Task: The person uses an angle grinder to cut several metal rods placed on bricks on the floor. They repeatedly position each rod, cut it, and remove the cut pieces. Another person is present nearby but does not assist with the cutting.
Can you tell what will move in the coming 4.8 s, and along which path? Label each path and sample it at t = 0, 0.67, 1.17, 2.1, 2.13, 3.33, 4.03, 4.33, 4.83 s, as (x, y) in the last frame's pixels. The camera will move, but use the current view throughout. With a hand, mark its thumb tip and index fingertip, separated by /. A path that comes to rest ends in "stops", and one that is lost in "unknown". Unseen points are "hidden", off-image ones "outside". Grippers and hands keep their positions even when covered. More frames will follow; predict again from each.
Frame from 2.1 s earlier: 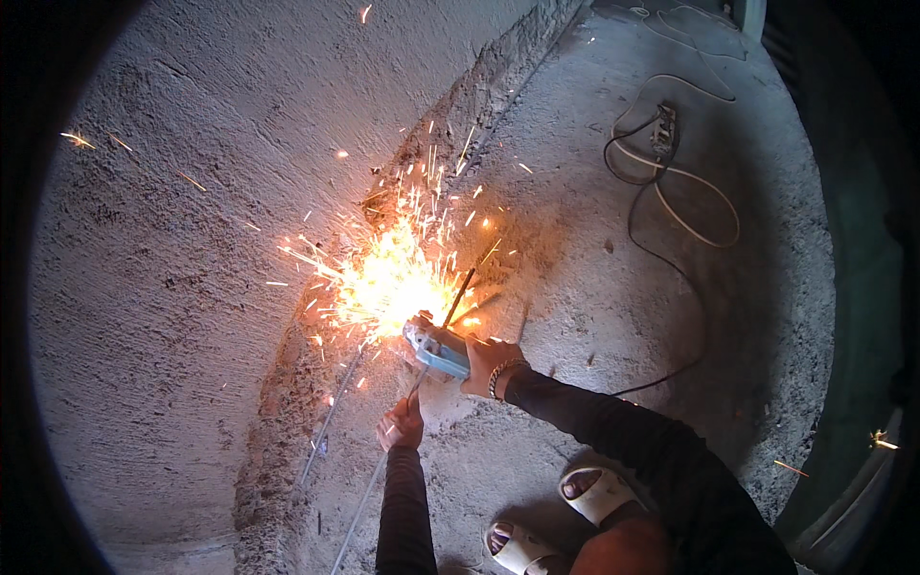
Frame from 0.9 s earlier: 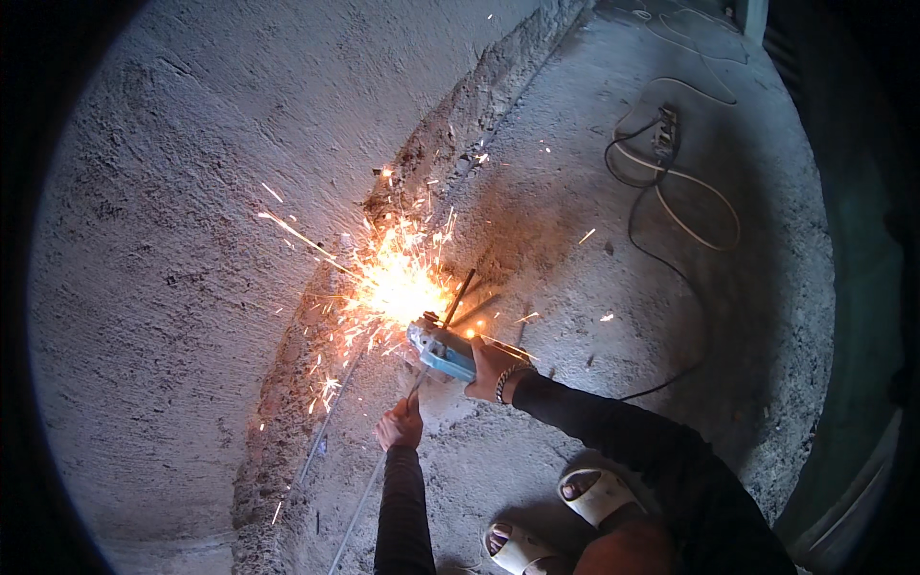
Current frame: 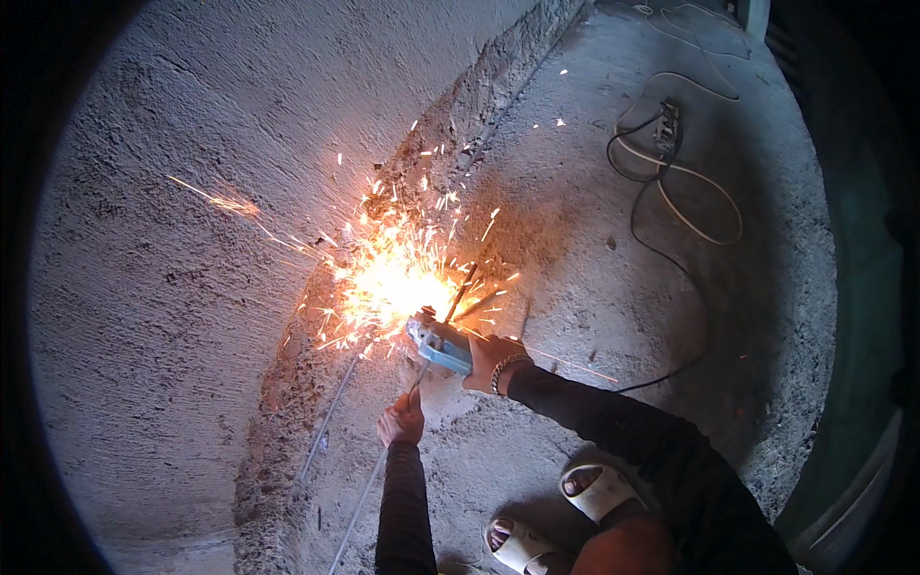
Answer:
teal angle grinder: (447, 346) (447, 347) (449, 347) (660, 347) (665, 350) (679, 340) (661, 345) (655, 345) (647, 347)
long metal rod: (392, 438) (392, 439) (392, 438) (344, 479) stops
short metal rod piece: (525, 318) (525, 318) (525, 318) (525, 318) (525, 318) (435, 323) (437, 331) stops
left hand: (416, 390)/(411, 406) (416, 390)/(412, 405) (415, 392)/(411, 407) (516, 350)/(504, 339) (522, 343)/(511, 332) (432, 326)/(427, 313) (433, 339)/(427, 316) stops
right hand: (471, 381)/(478, 347) (469, 381)/(478, 345) (470, 383)/(480, 344) (649, 391)/(667, 352) (656, 393)/(674, 354) (670, 387)/(691, 349) (653, 388)/(667, 360) (651, 391)/(664, 359) (643, 392)/(656, 361)

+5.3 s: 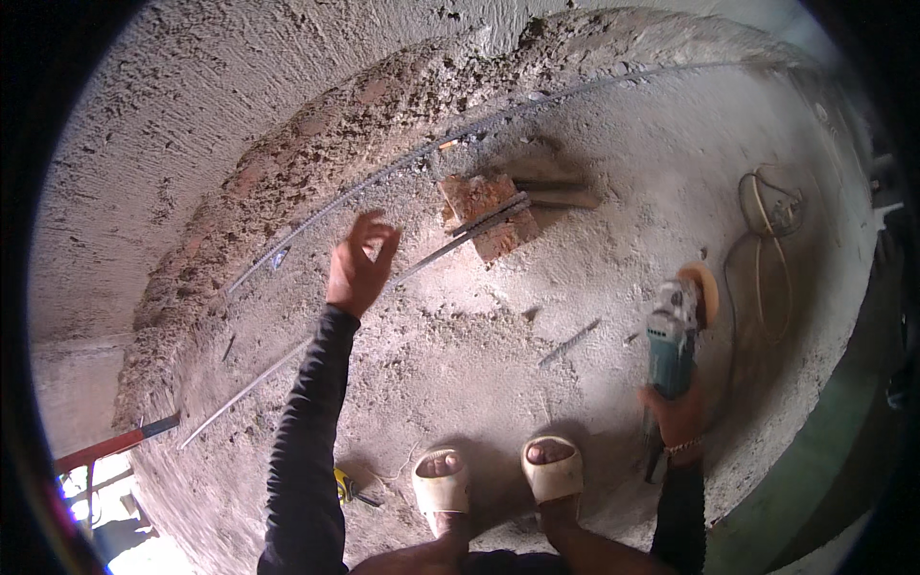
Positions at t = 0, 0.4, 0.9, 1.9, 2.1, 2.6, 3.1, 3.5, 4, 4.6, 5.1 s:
teal angle grinder: (670, 349) (561, 310) (446, 297) (444, 291) (443, 292) (451, 295) (664, 383) (679, 415) (672, 402) (687, 403) (675, 339)
long metal rod: (308, 341) (314, 345) (327, 337) (333, 328) (333, 327) (329, 327) (408, 270) (408, 270) (408, 270) (331, 323) (385, 297)
short metal rod piece: (489, 214) (489, 214) (489, 214) (489, 214) (489, 214) (489, 214) (489, 214) (496, 204) (409, 206) (421, 243) (421, 243)
left hand: (397, 236)/(385, 215) (401, 277)/(381, 260) (392, 281)/(387, 278) (389, 283)/(382, 284) (389, 283)/(382, 285) (390, 282)/(382, 276) (470, 203)/(489, 172) (475, 217)/(495, 190) (394, 217)/(406, 191) (384, 289)/(375, 276) (437, 267)/(430, 263)
right hand: (641, 396)/(668, 367) (544, 361)/(580, 315) (456, 345)/(483, 305) (451, 339)/(479, 307) (450, 341)/(477, 307) (454, 345)/(484, 305) (629, 416)/(666, 394) (641, 448)/(666, 433) (634, 436)/(665, 418) (649, 436)/(684, 408) (640, 385)/(677, 348)

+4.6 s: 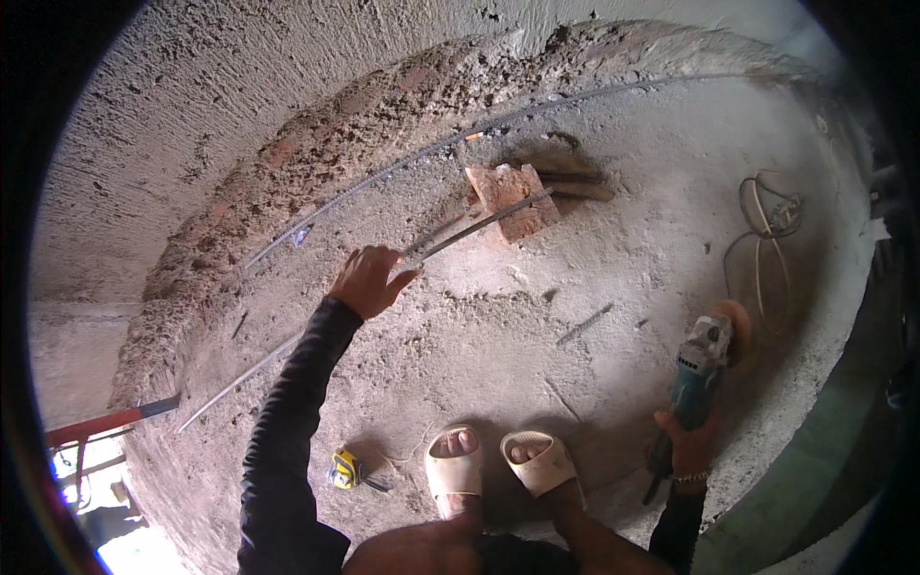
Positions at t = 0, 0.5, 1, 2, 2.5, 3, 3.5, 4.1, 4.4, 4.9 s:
teal angle grinder: (696, 384) (684, 320) (590, 245) (545, 240) (542, 238) (540, 227) (536, 224) (533, 217) stops
long metal rod: (352, 299) (409, 274) (418, 264) (414, 260) stops
left hand: (408, 267)/(399, 255) (462, 248)/(454, 244) (479, 227)/(464, 238) (478, 228)/(458, 237) (478, 227)/(458, 238) (477, 225)/(461, 232) stops
right hand: (660, 415)/(692, 390) (653, 362)/(685, 329) (584, 293)/(614, 258) (547, 284)/(571, 255) (544, 283)/(568, 255) (541, 279)/(565, 252) (539, 275)/(565, 249) (535, 271)/(559, 240) (534, 268)/(558, 240) (531, 264)/(557, 236)

